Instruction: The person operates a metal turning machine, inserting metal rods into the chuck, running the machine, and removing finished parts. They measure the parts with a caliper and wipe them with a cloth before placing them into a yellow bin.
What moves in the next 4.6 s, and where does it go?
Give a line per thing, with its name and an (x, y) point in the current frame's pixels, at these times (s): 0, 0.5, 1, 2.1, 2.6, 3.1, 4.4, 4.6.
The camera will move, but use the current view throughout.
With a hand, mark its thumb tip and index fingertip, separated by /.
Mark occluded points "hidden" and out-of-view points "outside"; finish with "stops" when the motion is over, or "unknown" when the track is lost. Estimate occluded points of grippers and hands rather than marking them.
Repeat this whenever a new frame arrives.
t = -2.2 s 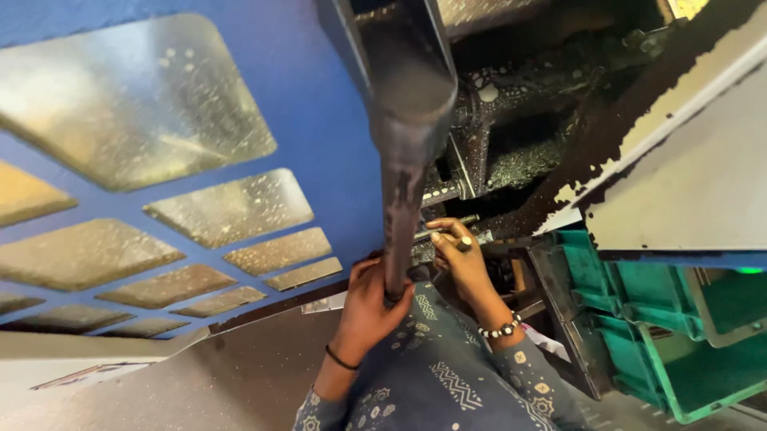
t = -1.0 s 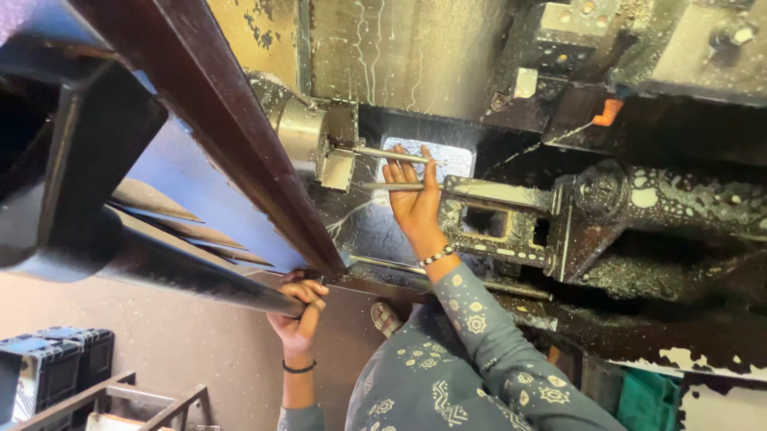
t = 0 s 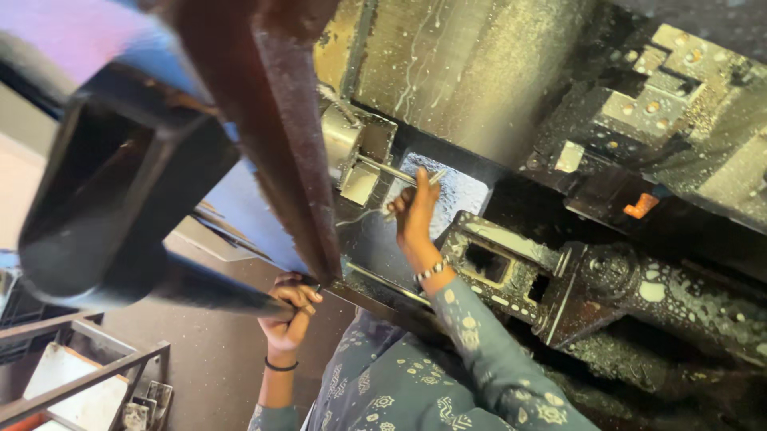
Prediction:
blue sliding machine door with black handle: (228, 198) (228, 191) (237, 162) hidden hidden hidden hidden hidden
steel rod: (416, 195) (393, 215) (484, 332) outside outside outside hidden hidden
left hand: (305, 305)/(298, 303) (304, 302)/(297, 300) (304, 288)/(297, 288) unknown
right hand: (420, 171)/(424, 177) (374, 216)/(415, 176) (498, 312)/(472, 305) outside outside outside outside outside

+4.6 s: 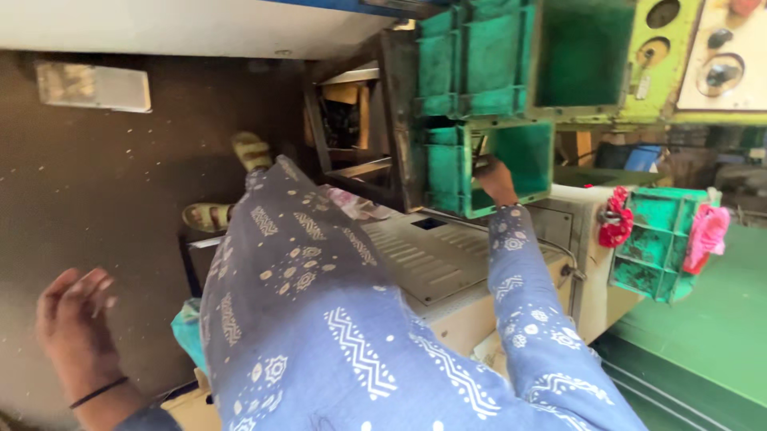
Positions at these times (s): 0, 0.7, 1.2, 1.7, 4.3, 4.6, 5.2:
steel rod: hidden hidden hidden (506, 142) outside outside outside
left hand: (82, 283)/(76, 268) (240, 179)/(238, 166) (257, 154)/(263, 143) (209, 177)/(217, 162) outside outside outside
right hand: (472, 166)/(475, 156) (454, 169)/(455, 159) (452, 170)/(455, 172) (499, 151)/(496, 157) outside outside outside

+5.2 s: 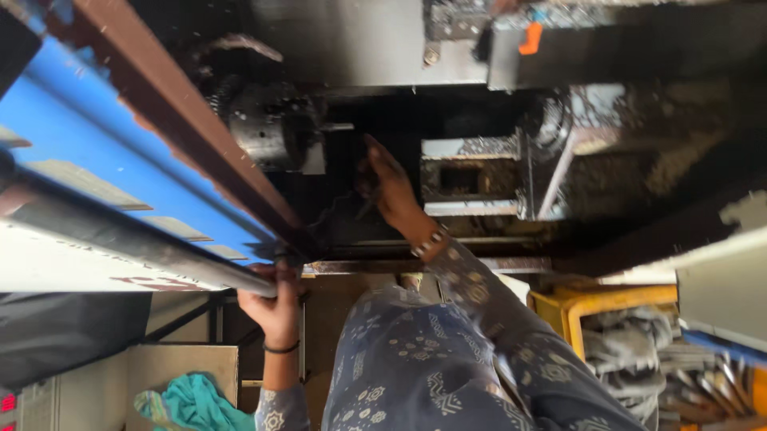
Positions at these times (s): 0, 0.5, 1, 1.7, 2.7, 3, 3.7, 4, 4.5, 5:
blue sliding machine door with silver handle: (114, 174) (79, 204) (72, 217) (90, 202) (175, 196) (241, 244) (216, 208) (249, 242) (401, 312) (436, 302)
steel rod: (370, 201) (373, 146) (347, 130) (338, 128) (332, 134) (332, 134) (332, 134) hidden hidden hidden
steel rod: (337, 127) (376, 133) (363, 155) (345, 163) (609, 342) outside outside outside outside outside
left hand: (284, 266)/(278, 273) (256, 269)/(243, 278) (255, 271)/(242, 278) (256, 271)/(245, 280) (264, 253)/(243, 253) (261, 254)/(245, 247) (268, 231)/(234, 217) (345, 235)/(313, 221) (527, 259)/(505, 237) outside
right hand: (375, 153)/(365, 140) (418, 116)/(387, 119) (377, 103)/(353, 123) (328, 175)/(363, 123) (602, 342)/(595, 320) outside outside outside outside outside

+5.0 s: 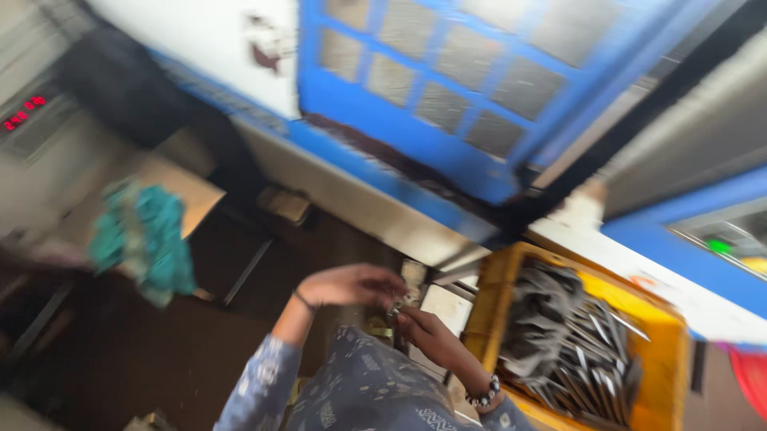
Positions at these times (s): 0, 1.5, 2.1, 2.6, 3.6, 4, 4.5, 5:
steel rod: (397, 318) outside outside outside outside outside outside outside
left hand: (390, 300)/(407, 288) outside outside outside outside outside outside outside
right hand: (399, 317)/(393, 322) outside outside outside outside outside outside outside

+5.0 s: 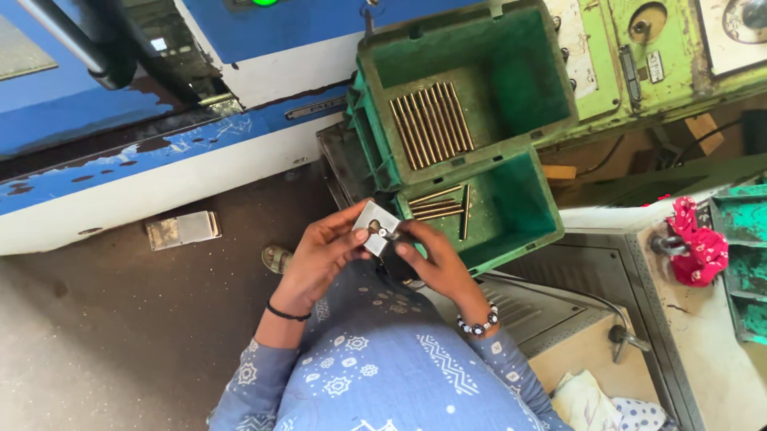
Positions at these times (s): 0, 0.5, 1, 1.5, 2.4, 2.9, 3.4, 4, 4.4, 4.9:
steel rod: (465, 212) (465, 212) (465, 212) (465, 212) (465, 212) (465, 212) (465, 212) (465, 212) (478, 206) (405, 263)
steel rod: (393, 237) (381, 255) (380, 248) (375, 253) (396, 269) (510, 74) (475, 109) hidden hidden hidden
small slotted metal gauge block: (375, 227) (370, 247) (358, 238) (367, 248) (387, 261) (313, 244) (286, 242) (334, 246) (323, 253) (347, 250)
left hand: (361, 234)/(369, 206) (367, 232)/(374, 246) (348, 219)/(360, 232) (360, 227)/(372, 243) (384, 244)/(387, 259) (301, 229)/(316, 244) (274, 228)/(291, 240) (323, 237)/(334, 246) (308, 242)/(322, 255) (337, 231)/(346, 254)
right hand: (395, 250)/(398, 233) (372, 271)/(376, 260) (378, 251)/(382, 248) (375, 258)/(366, 242) (390, 283)/(393, 274) (497, 59)/(498, 56) (469, 99)/(473, 98) (474, 212)/(477, 214) (472, 204)/(476, 216) (408, 271)/(414, 270)

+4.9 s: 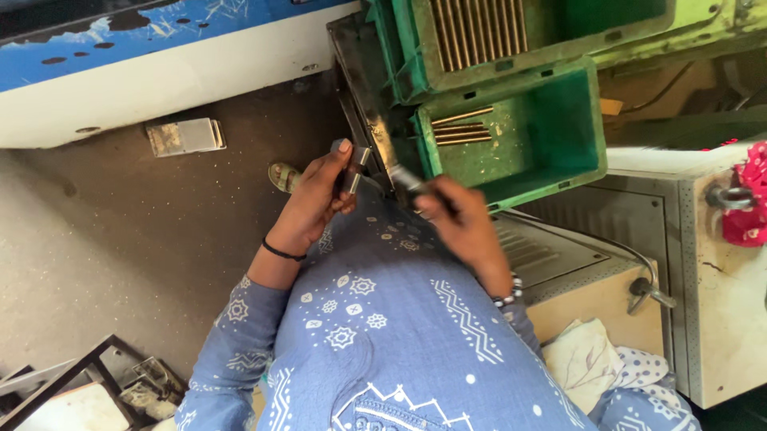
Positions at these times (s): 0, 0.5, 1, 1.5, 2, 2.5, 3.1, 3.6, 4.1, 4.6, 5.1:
steel rod: (419, 188) (334, 215) (374, 208) (588, 74) outside outside outside outside hidden hidden hidden
small slotted metal gauge block: (354, 168) (353, 187) (373, 193) (352, 159) hidden hidden hidden hidden hidden hidden hidden
left hand: (342, 143)/(352, 173) (341, 159)/(358, 187) (364, 161)/(377, 187) (361, 166)/(353, 158) (390, 163)/(382, 155) (385, 147)/(383, 132) (343, 110)/(341, 98) outside outside outside outside
right hand: (422, 198)/(429, 197) (384, 204)/(389, 198) (396, 204)/(399, 201) (499, 125)/(496, 125) outside (529, 6)/(530, 13) outside outside outside (556, 122)/(595, 109) (461, 141)/(482, 126)

